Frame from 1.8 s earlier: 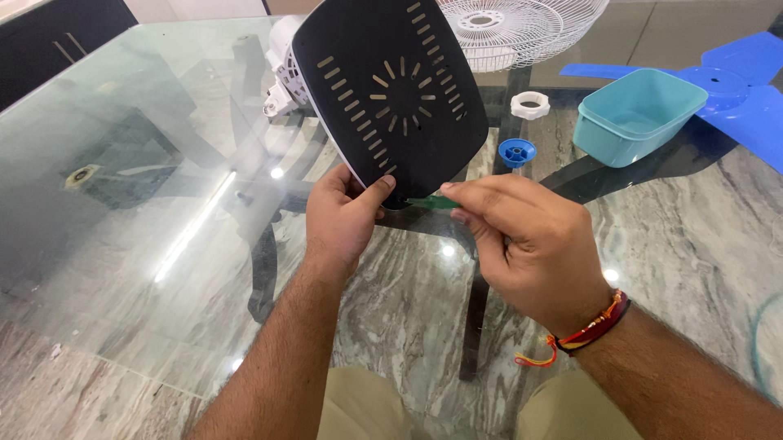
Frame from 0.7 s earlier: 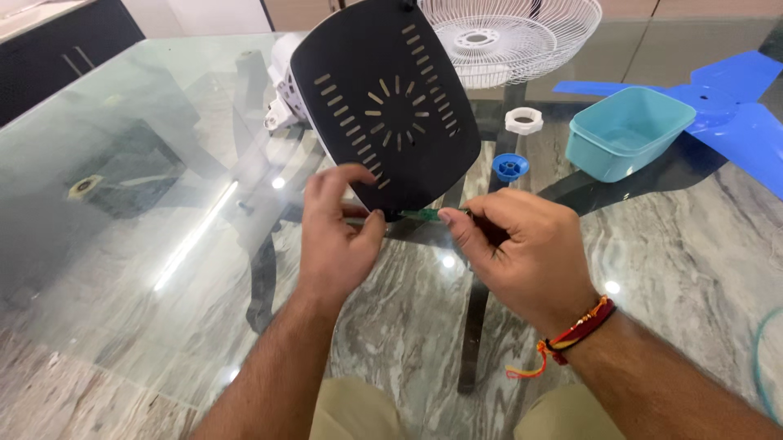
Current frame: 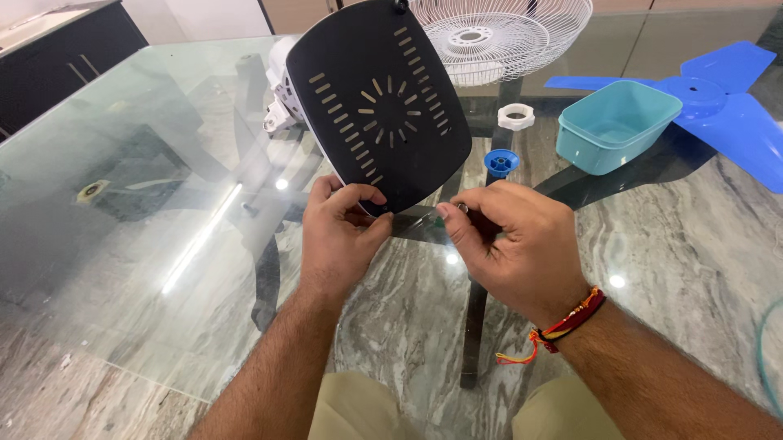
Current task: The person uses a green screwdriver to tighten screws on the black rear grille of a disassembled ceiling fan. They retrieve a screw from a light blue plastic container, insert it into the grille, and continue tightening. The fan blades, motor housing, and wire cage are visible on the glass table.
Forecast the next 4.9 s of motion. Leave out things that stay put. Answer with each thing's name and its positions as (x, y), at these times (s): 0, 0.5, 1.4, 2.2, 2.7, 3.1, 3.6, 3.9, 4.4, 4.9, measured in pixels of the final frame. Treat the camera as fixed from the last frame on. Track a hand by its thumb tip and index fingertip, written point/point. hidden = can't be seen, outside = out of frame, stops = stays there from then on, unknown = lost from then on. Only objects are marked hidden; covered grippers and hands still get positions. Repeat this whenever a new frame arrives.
green screwdriver: (437, 215) (422, 210) (419, 213) (416, 213) (413, 221) (413, 215) (414, 212) (405, 210) (411, 213) (413, 213)
left hand: (386, 219)/(380, 202) (383, 222)/(382, 199) (385, 221)/(384, 200) (388, 223)/(388, 201) (401, 224)/(390, 196) (410, 228)/(383, 183) (419, 216)/(407, 201) (410, 212)/(410, 196) (415, 220)/(411, 202) (413, 219)/(407, 205)
right hand: (444, 213)/(455, 211) (435, 222)/(435, 201) (432, 227)/(430, 204) (426, 229)/(425, 202) (413, 238)/(415, 212) (407, 229)/(427, 225) (408, 224)/(434, 221) (433, 231)/(420, 203) (431, 230)/(434, 210) (427, 230)/(436, 209)

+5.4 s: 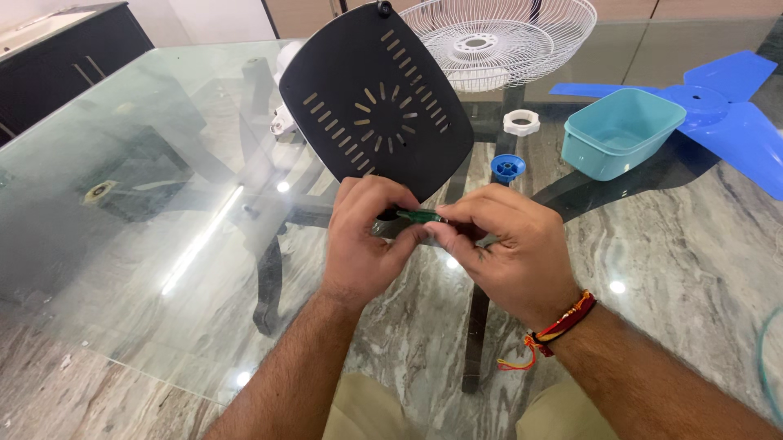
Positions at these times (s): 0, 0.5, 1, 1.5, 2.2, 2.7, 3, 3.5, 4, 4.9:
fan body with black slotted base plate: (377, 110) (376, 109) (374, 110) (372, 111) (374, 111) (374, 111) (375, 110) (384, 112) (395, 108) (390, 110)
green screwdriver: (417, 216) (418, 216) (422, 216) (419, 221) (418, 222) (420, 221) (417, 221) (433, 215) (462, 190) (442, 201)
left hand: (420, 226)/(412, 204) (428, 235)/(421, 200) (424, 228)/(428, 204) (427, 231)/(429, 211) (432, 240)/(422, 206) (428, 234)/(428, 211) (427, 231)/(423, 211) (351, 190)/(319, 184) (383, 207)/(341, 151) (397, 220)/(393, 202)
right hand: (432, 233)/(439, 212) (432, 236)/(438, 217) (445, 231)/(438, 209) (445, 237)/(437, 217) (436, 241)/(439, 220) (437, 237)/(440, 220) (435, 244)/(439, 205) (462, 213)/(465, 207) (484, 200)/(491, 199) (469, 216)/(470, 206)

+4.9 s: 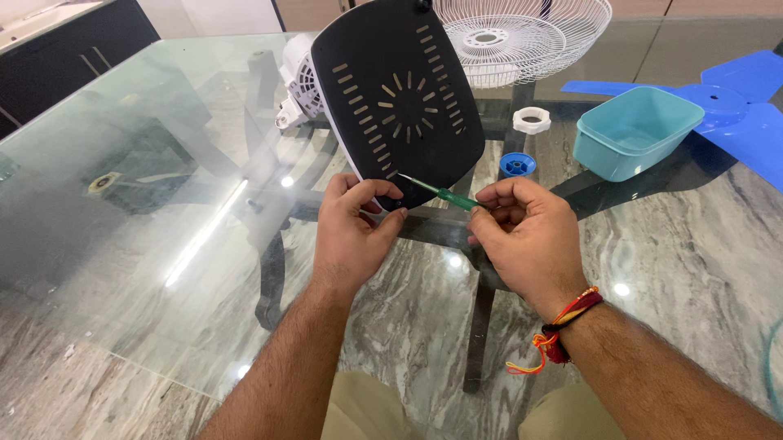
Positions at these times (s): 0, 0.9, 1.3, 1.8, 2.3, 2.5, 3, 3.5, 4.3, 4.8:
green screwdriver: (449, 197) (481, 208) (505, 197) (506, 203) hidden hidden hidden hidden hidden hidden
light blue plastic container: (636, 132) (636, 132) (636, 132) (623, 130) (531, 163) (510, 175) (519, 184) (522, 196) (533, 210) (535, 206)
left hand: (402, 215)/(399, 197) (389, 207)/(379, 189) (396, 198)/(375, 175) (394, 189)/(380, 169) (524, 216)/(480, 138) (510, 231)/(473, 142) (501, 234)/(499, 149) (503, 244)/(511, 162) (500, 254)/(520, 174) (501, 250)/(520, 173)
right hand: (475, 213)/(477, 203) (498, 210)/(493, 199) (525, 201)/(526, 187) (602, 160)/(599, 141) (492, 220)/(491, 194) (553, 174)/(546, 154) (526, 198)/(520, 179) (536, 197)/(533, 188) (592, 239)/(541, 208) (565, 232)/(544, 223)

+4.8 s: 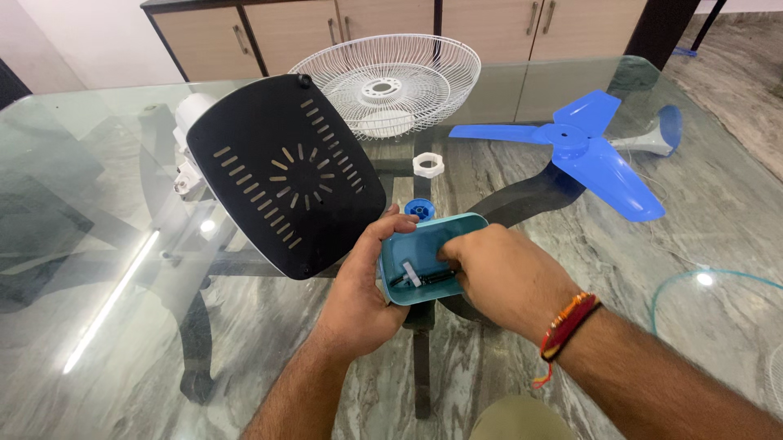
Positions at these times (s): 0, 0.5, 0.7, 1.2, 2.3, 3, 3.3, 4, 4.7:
right hand: (464, 274)/(447, 267) (482, 279)/(461, 267) (478, 283)/(439, 273) (464, 288)/(428, 283) (418, 263)/(424, 256) (449, 282)/(423, 271) (481, 255)/(452, 247) (498, 277)/(459, 273) (467, 265)/(467, 265)

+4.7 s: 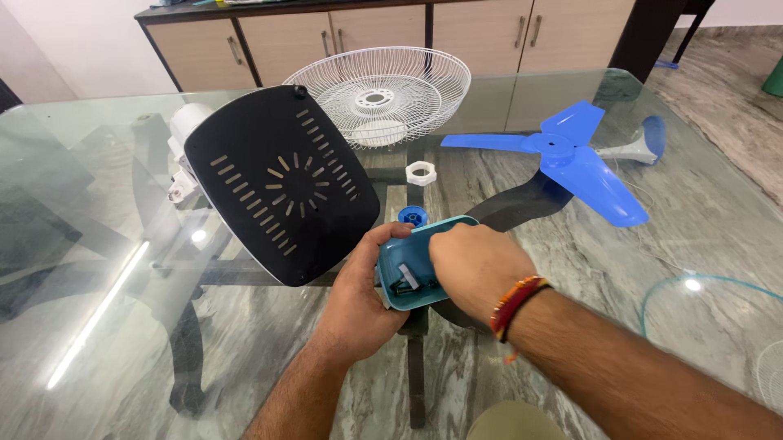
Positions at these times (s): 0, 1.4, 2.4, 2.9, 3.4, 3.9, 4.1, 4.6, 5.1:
fan body with black slotted base plate: (283, 183) (283, 183) (283, 183) (283, 183) (293, 185) (289, 185) (294, 184) stops
light blue plastic container: (423, 263) (435, 252) (500, 193) (490, 200) stops
small metal screw: hidden hidden (541, 198) (505, 215) (441, 233) (377, 250) (351, 257) hidden hidden
left hand: (418, 305)/(406, 228) (437, 310)/(402, 224) (509, 242)/(460, 175) (443, 248)/(422, 192) (299, 258)/(250, 236) (296, 269)/(279, 245) (285, 262)/(279, 238) stops
right hand: (458, 268)/(458, 268) (464, 238)/(465, 229) (544, 196)/(538, 193) (509, 221)/(500, 219) (420, 270)/(409, 270) (386, 263)/(384, 263) (344, 274)/(330, 263) (334, 254)/(331, 267) (314, 297)/(317, 272)

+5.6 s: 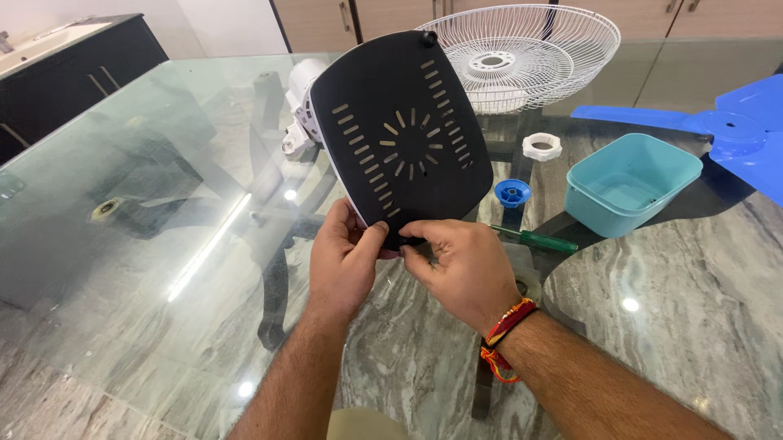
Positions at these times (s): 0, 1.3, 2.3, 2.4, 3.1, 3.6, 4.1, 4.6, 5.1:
fan body with black slotted base plate: (401, 141) (399, 138) (393, 137) (395, 141) (386, 140) (396, 138) (400, 140) (405, 136) (415, 132)
small metal screw: hidden hidden (454, 229) (453, 232) (446, 255) hidden hidden hidden hidden
left hand: (381, 224)/(378, 203) (382, 221)/(376, 202) (434, 256)/(434, 232) (441, 254)/(442, 235) (434, 257)/(432, 238) (392, 223)/(394, 223) (394, 227)/(394, 242) (383, 216)/(392, 219) (385, 227)/(382, 215)
right hand: (407, 253)/(406, 231) (456, 257)/(454, 240) (457, 233)/(447, 242) (453, 237)/(449, 252) (447, 259)/(447, 259) (438, 240)/(449, 218) (410, 243)/(407, 225) (407, 249)/(400, 232) (408, 246)/(402, 226)

